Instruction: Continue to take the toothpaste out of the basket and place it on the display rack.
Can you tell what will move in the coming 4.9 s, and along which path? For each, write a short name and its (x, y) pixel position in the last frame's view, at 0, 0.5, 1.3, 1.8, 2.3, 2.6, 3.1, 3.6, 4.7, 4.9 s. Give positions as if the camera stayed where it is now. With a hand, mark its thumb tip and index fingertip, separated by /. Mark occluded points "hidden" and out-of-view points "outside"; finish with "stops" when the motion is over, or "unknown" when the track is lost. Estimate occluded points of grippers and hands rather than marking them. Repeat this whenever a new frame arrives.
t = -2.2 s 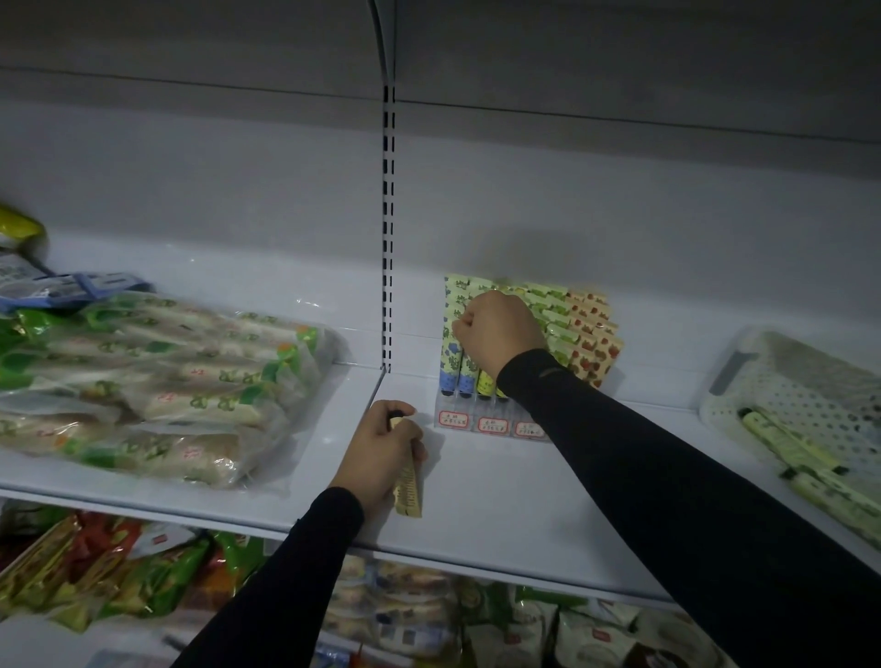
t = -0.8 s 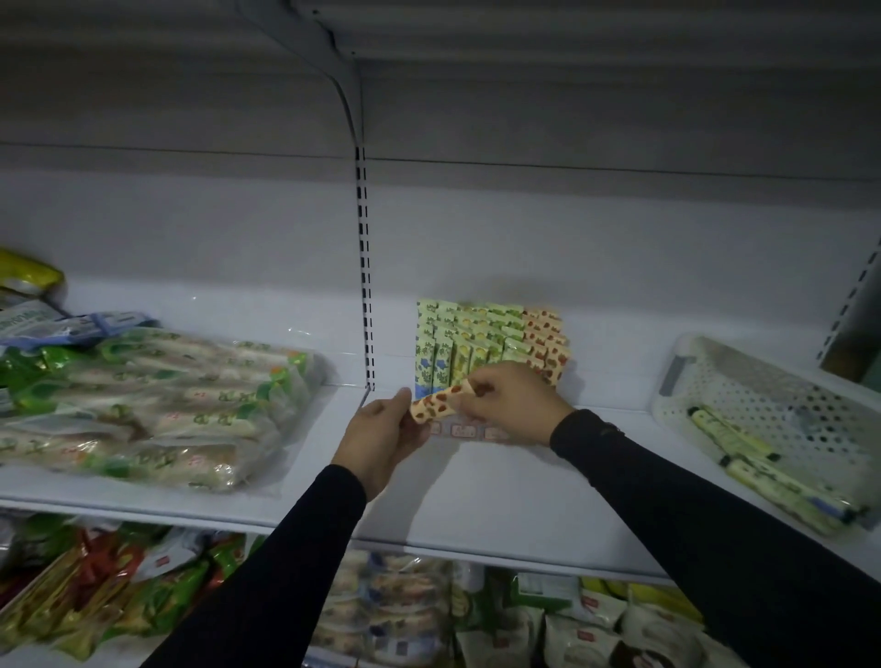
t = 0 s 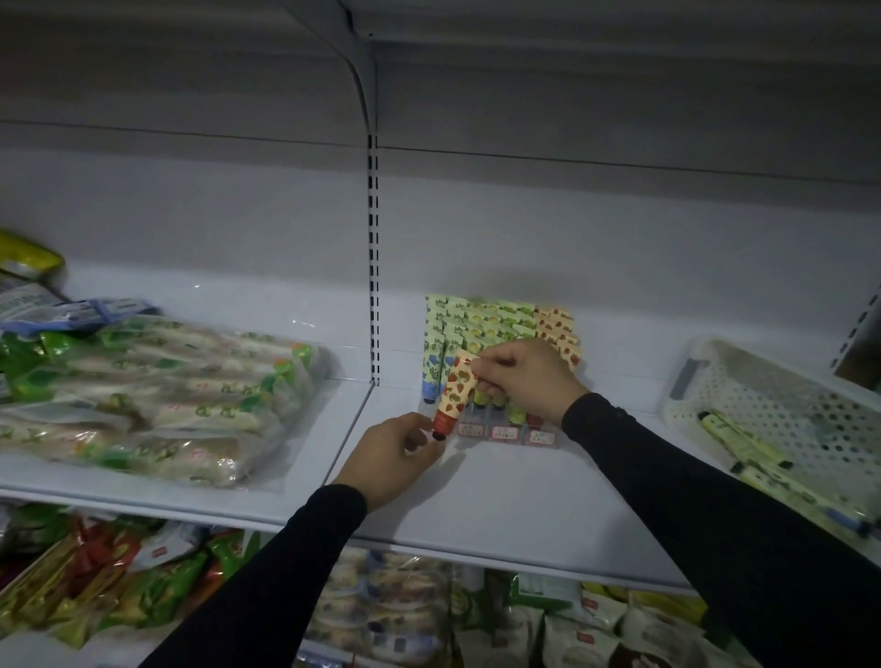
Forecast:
orange patterned tube with red end: (454, 394) (544, 377) (569, 385) stops
left hand: (441, 439)/(437, 426) (478, 439)/(459, 405) (499, 483)/(469, 470) (500, 483)/(470, 467) (502, 485)/(473, 463) (501, 484)/(470, 468) (502, 482)/(470, 472) (518, 478)/(485, 443) (696, 440)/(726, 420) (715, 452)/(752, 431)
right hand: (477, 364)/(472, 365) (558, 343)/(555, 345) (581, 365)/(578, 380) (575, 361)/(578, 382) (571, 362)/(583, 389) (569, 362)/(582, 388) (567, 357)/(582, 385) (619, 375)/(616, 390) (735, 479)/(759, 464) (734, 478)/(756, 465)

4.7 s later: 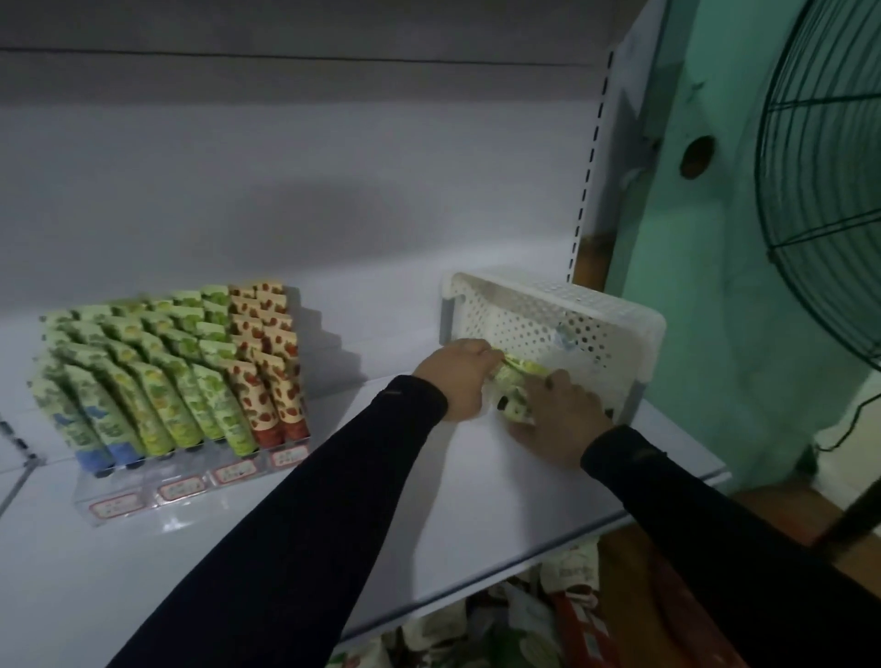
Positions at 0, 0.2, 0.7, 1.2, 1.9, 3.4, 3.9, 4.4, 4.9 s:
green tube with blue end: hidden hidden hidden (424, 450) (381, 444) outside outside outside outside
yellow-green tube with black cap: hidden hidden hidden (371, 465) (238, 528) (83, 573) stops
left hand: (467, 388)/(493, 353) (490, 390)/(519, 354) (465, 415)/(458, 390) (374, 502)/(350, 470) (233, 532)/(209, 535) (78, 599)/(60, 588) (73, 595)/(59, 587) stops
right hand: (507, 416)/(528, 388) (506, 414)/(527, 389) (504, 430)/(517, 402) (415, 474)/(427, 427) (378, 397)/(404, 406) (40, 407)/(92, 435) (44, 401)/(71, 430) (46, 398)/(66, 429) (38, 393)/(74, 426)

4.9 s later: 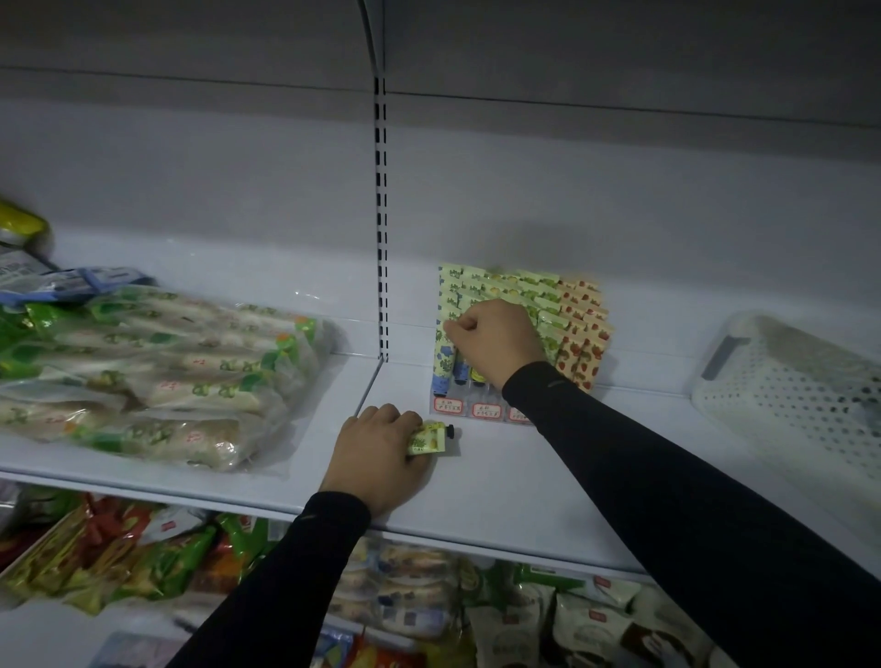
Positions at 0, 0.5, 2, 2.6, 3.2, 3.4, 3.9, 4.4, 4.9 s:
yellow-green tube with black cap: (425, 438) (426, 438) (447, 426) (478, 413) (483, 405) (491, 434) (512, 386) (510, 355) (504, 365)
yellow-green tube with black cap: hidden hidden (422, 424) (409, 425) (413, 417) (424, 416) (436, 401) (434, 434) (433, 436)
left hand: (424, 449)/(412, 441) (424, 448)/(411, 439) (438, 427)/(428, 437) (446, 413)/(451, 411) (447, 392)/(444, 408) (463, 397)/(458, 415) (452, 402)/(446, 415) (431, 449)/(415, 442) (431, 452)/(415, 444)
right hand: (456, 314)/(477, 341) (456, 313)/(478, 339) (487, 359)/(492, 383) (513, 393)/(505, 393) (508, 394)/(500, 422) (491, 407)/(482, 397) (526, 350)/(524, 354) (526, 317)/(529, 340) (514, 328)/(523, 357)

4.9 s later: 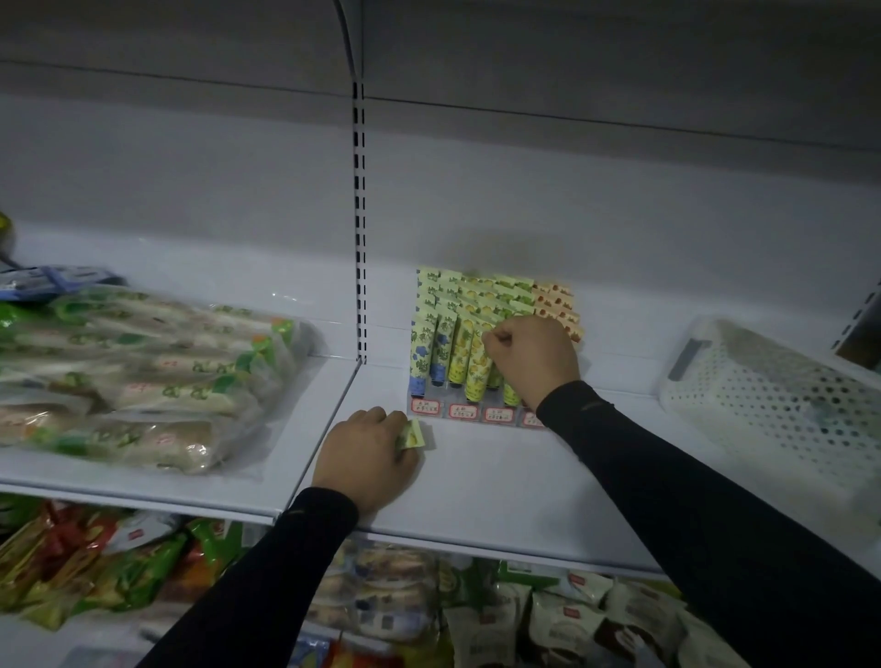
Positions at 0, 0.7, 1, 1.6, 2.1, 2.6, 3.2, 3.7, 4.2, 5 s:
yellow-green tube with black cap: (410, 437) (412, 436) (411, 436) (411, 436) (410, 438) (414, 418) (457, 395) (450, 384) (470, 351) (459, 365)
left hand: (407, 452)/(392, 445) (408, 453)/(392, 444) (410, 448)/(393, 443) (409, 453)/(392, 444) (407, 454)/(391, 447) (439, 416)/(419, 440) (459, 424)/(463, 434) (458, 413)/(431, 402) (437, 452)/(402, 439) (432, 456)/(401, 440)
right hand: (490, 330)/(498, 359) (488, 333)/(496, 357) (492, 334)/(499, 359) (492, 330)/(500, 356) (485, 324)/(512, 356) (474, 352)/(474, 372) (492, 360)/(480, 355) (479, 365)/(473, 366) (493, 310)/(503, 343) (478, 327)/(490, 352)

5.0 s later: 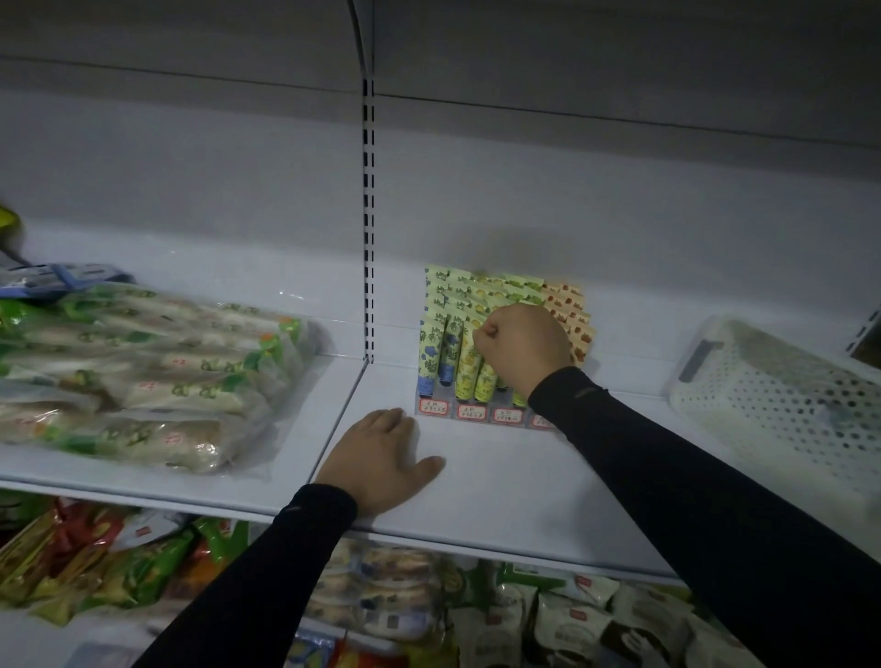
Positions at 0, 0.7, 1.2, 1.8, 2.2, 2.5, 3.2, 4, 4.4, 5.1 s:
green tube with blue end: hidden hidden hidden hidden hidden hidden hidden (631, 460) (655, 466) (652, 425)
light green tube with black cap: (618, 473) (618, 473) (618, 473) (618, 473) (618, 473) (618, 473) (618, 473) (618, 473) (635, 484) (571, 453)
left hand: (441, 457)/(409, 440) (443, 457)/(409, 447) (444, 453)/(412, 435) (447, 455)/(413, 432) (444, 455)/(411, 444) (446, 456)/(414, 434) (446, 456)/(413, 438) (588, 481)/(586, 444) (614, 471)/(622, 457) (580, 437)/(575, 430)
right hand: (488, 327)/(500, 353) (487, 328)/(497, 351) (482, 324)/(497, 346) (489, 328)/(508, 342) (489, 325)/(504, 339) (484, 325)/(503, 341) (504, 292)/(526, 331) (664, 463)/(652, 445) (666, 454)/(705, 484) (660, 413)/(646, 436)

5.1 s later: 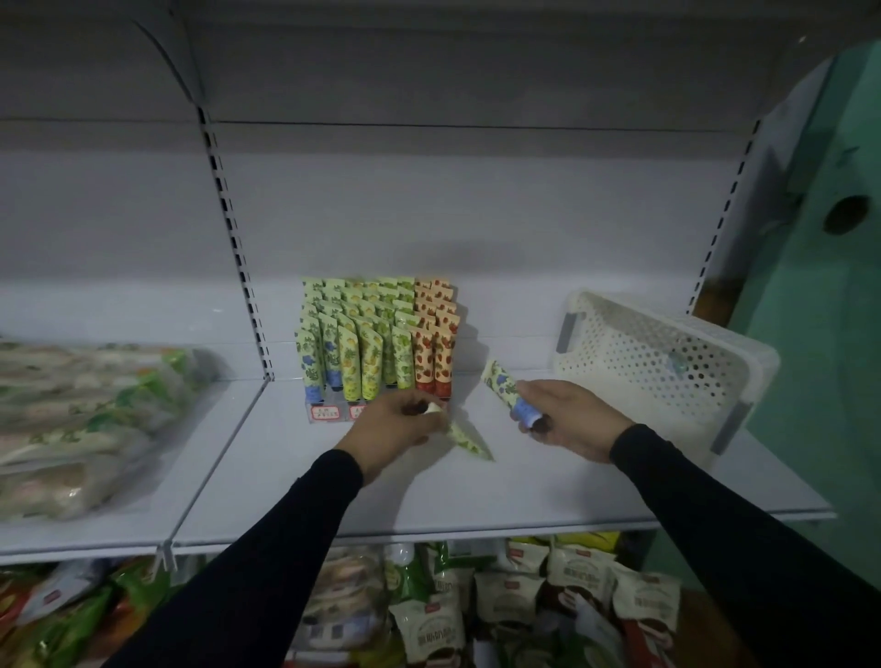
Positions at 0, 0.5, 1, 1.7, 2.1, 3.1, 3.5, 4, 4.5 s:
green tube with blue end: (512, 395) (456, 396) (350, 361) (325, 362) (322, 369) (323, 368) (327, 368) (322, 358) (322, 358)
light green tube with black cap: (460, 434) (384, 437) (289, 462) (286, 468) (287, 468) (283, 468) (284, 468) (317, 436) (357, 396)
left hand: (448, 417)/(447, 411) (383, 379)/(379, 393) (298, 401)/(276, 428) (291, 410)/(264, 441) (291, 410)/(266, 442) (292, 411)/(268, 441) (290, 415)/(276, 438) (342, 411)/(323, 400) (337, 415)/(332, 406)
right hand: (516, 384)/(509, 406) (442, 378)/(455, 389) (365, 321)/(390, 350) (323, 324)/(340, 348) (330, 327)/(345, 353) (322, 329)/(342, 349) (324, 324)/(340, 340) (313, 379)/(325, 387) (389, 375)/(386, 384)

